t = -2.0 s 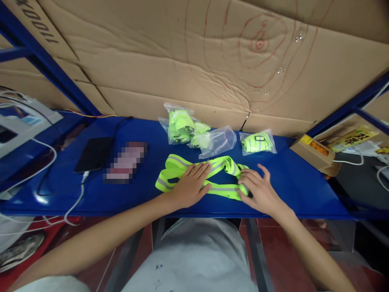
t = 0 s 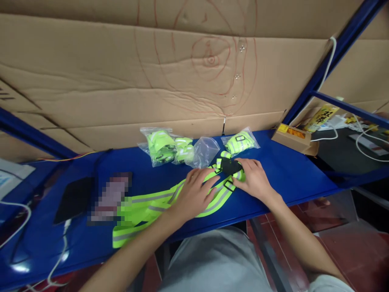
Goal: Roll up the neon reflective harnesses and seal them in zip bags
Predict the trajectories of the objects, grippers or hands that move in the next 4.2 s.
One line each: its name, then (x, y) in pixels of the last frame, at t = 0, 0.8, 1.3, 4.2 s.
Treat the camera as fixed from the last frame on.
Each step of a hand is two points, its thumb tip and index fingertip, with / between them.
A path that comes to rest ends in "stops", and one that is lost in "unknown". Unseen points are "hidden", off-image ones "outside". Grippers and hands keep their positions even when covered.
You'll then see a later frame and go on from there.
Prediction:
neon yellow reflective harness: (177, 197) (172, 198) (173, 195) (202, 181)
left hand: (214, 189)/(219, 179) (219, 183)/(220, 178) (213, 184)/(222, 175) (151, 182)/(150, 154)
right hand: (233, 177)/(235, 162) (227, 180)/(224, 172) (234, 173)/(224, 168) (270, 168)/(260, 152)

